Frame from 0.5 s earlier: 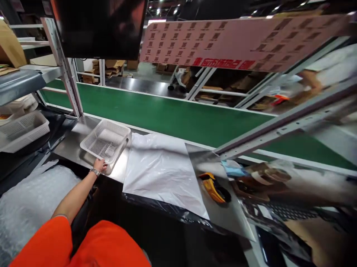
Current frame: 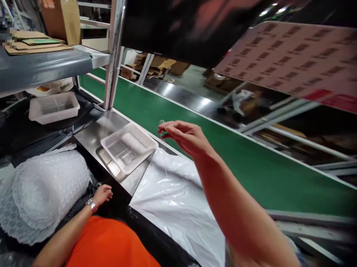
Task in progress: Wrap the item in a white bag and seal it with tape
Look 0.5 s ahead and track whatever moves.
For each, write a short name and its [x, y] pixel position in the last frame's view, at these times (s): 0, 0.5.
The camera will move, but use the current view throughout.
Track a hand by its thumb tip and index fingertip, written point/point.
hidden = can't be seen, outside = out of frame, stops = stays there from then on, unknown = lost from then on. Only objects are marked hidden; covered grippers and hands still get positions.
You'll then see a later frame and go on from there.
left hand: [112, 190]/[110, 188] [94, 209]/[91, 213]

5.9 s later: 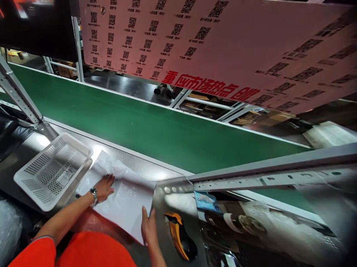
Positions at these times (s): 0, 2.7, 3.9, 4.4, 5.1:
white plastic mailer bag: [123, 199] [152, 209] [131, 209] [127, 214] [132, 199]
left hand: [112, 190]/[115, 178] [145, 204]/[143, 182] [131, 220]/[139, 212] [141, 252]/[140, 219] [118, 215]/[132, 212]
right hand: [144, 207]/[150, 205] [192, 200]/[173, 189] unknown

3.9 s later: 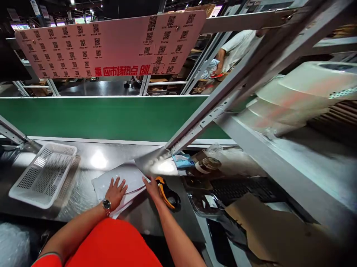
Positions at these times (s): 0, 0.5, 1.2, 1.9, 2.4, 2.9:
white plastic mailer bag: [120, 185] [118, 190] [120, 178] [122, 181] [119, 177] [113, 179]
left hand: [121, 193]/[127, 186] [132, 213]/[128, 190] [112, 196]/[122, 188] [114, 196]/[123, 190] [119, 194]/[125, 185] [119, 193]/[124, 185]

